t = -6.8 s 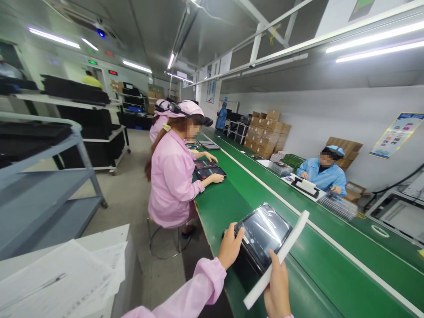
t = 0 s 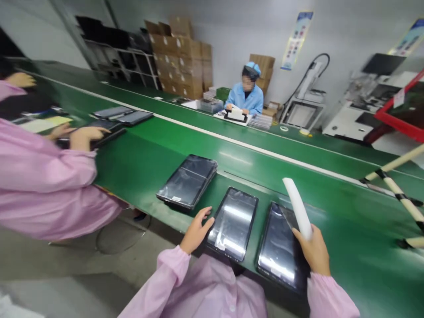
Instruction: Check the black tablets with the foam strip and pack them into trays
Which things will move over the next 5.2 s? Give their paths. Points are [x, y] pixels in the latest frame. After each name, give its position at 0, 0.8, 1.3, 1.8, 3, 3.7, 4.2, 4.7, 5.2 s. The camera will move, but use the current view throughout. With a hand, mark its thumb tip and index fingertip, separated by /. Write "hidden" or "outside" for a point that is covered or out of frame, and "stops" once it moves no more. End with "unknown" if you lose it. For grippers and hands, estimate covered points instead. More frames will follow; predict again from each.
white foam strip: [300, 215] [343, 265] [288, 227] [318, 246] [263, 222] [264, 219] stops
left hand: [212, 216]/[212, 207] [215, 215]/[212, 209] [214, 215]/[212, 209] [214, 218]/[211, 210] [222, 206]/[219, 202] [218, 212]/[212, 199] [217, 247]/[216, 224] [221, 247]/[221, 228] [220, 246]/[213, 218]
right hand: [295, 227]/[306, 224] [326, 267]/[332, 262] [298, 257]/[300, 241] [307, 242]/[305, 240] [301, 243]/[308, 237] [311, 243]/[314, 239] [312, 256]/[317, 252] [310, 256]/[315, 252] [309, 256]/[309, 252]

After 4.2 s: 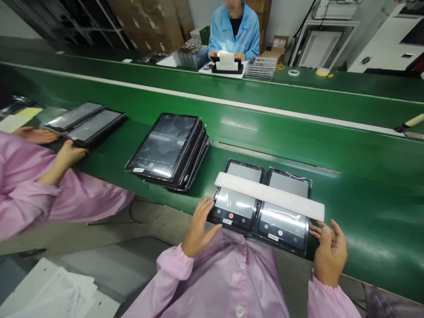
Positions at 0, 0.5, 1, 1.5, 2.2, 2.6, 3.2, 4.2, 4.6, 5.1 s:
left hand: [220, 222]/[215, 201] [223, 222]/[220, 205] [223, 221]/[212, 196] [214, 183]/[209, 172] [215, 182]/[216, 176] [215, 182]/[216, 176] [225, 208]/[208, 184] [234, 231]/[243, 220] [233, 225]/[238, 213] [250, 199]/[256, 180]
right hand: [324, 226]/[330, 218] [323, 226]/[329, 219] [322, 226]/[321, 219] [323, 218]/[322, 212] [321, 217]/[321, 214] [320, 216]/[322, 212] [287, 232]/[318, 223] [304, 237]/[313, 224] [299, 237]/[312, 224] [308, 238]/[312, 224]

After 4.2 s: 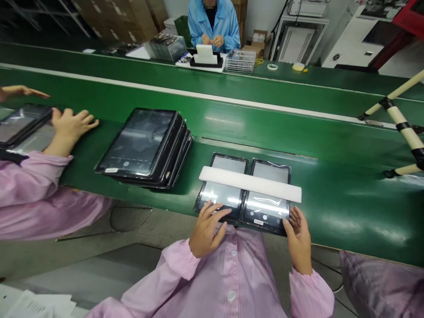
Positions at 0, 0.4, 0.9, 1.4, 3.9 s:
white foam strip: [250, 183] [250, 183] [249, 183] [251, 178] [189, 125]
black tablet: [139, 143] [139, 143] [139, 143] [139, 143] [156, 147]
left hand: [221, 222]/[229, 210] [219, 217]/[223, 204] [235, 190]/[240, 171] [233, 186]/[236, 170] [112, 183]/[134, 176]
right hand: [285, 218]/[293, 207] [281, 219]/[293, 207] [288, 218]/[293, 207] [289, 218]/[293, 207] [176, 152]/[186, 148]

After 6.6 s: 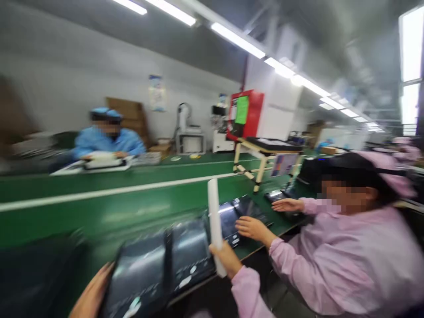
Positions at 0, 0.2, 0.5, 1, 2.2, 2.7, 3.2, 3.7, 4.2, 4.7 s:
white foam strip: [215, 227] [219, 215] [205, 209] [169, 246] [174, 246] [179, 250] [170, 246] [163, 249] [165, 247] [162, 250]
right hand: [207, 241]/[209, 245] [209, 236]/[212, 235] [207, 231]/[210, 219] [202, 225]/[208, 218] [205, 228]/[213, 223] [206, 230]/[213, 224] [210, 237]/[216, 232] [212, 239]/[217, 234] [209, 244]/[215, 240] [197, 260]/[208, 240]

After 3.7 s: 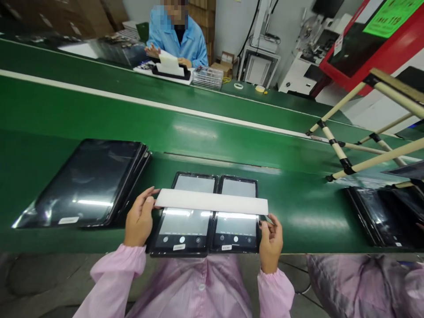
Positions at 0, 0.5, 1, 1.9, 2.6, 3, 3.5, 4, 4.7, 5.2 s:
white foam strip: [212, 201] [214, 201] [211, 201] [217, 204] [217, 204] [223, 205] [219, 203] [205, 173] [221, 197] [229, 179]
black tablet: [237, 214] [237, 214] [237, 214] [237, 214] [237, 214] [237, 214] [237, 214] [237, 214] [281, 211] hidden
black tablet: [187, 213] [187, 213] [187, 213] [187, 213] [187, 213] [187, 213] [187, 213] [187, 213] [241, 218] [276, 190]
left hand: [150, 196]/[153, 188] [150, 196]/[154, 188] [149, 196]/[153, 187] [173, 254]/[176, 235] [178, 240]/[182, 220] [184, 212]/[186, 192] [191, 209]/[191, 188] [175, 208]/[170, 186] [222, 210]/[219, 207] [224, 220]/[216, 201]
right hand: [265, 223]/[269, 215] [260, 228]/[266, 221] [243, 238]/[259, 221] [252, 235]/[262, 220] [255, 235]/[261, 220] [253, 236]/[261, 220] [258, 235]/[262, 222] [260, 234]/[262, 222] [294, 223]/[293, 215] unknown

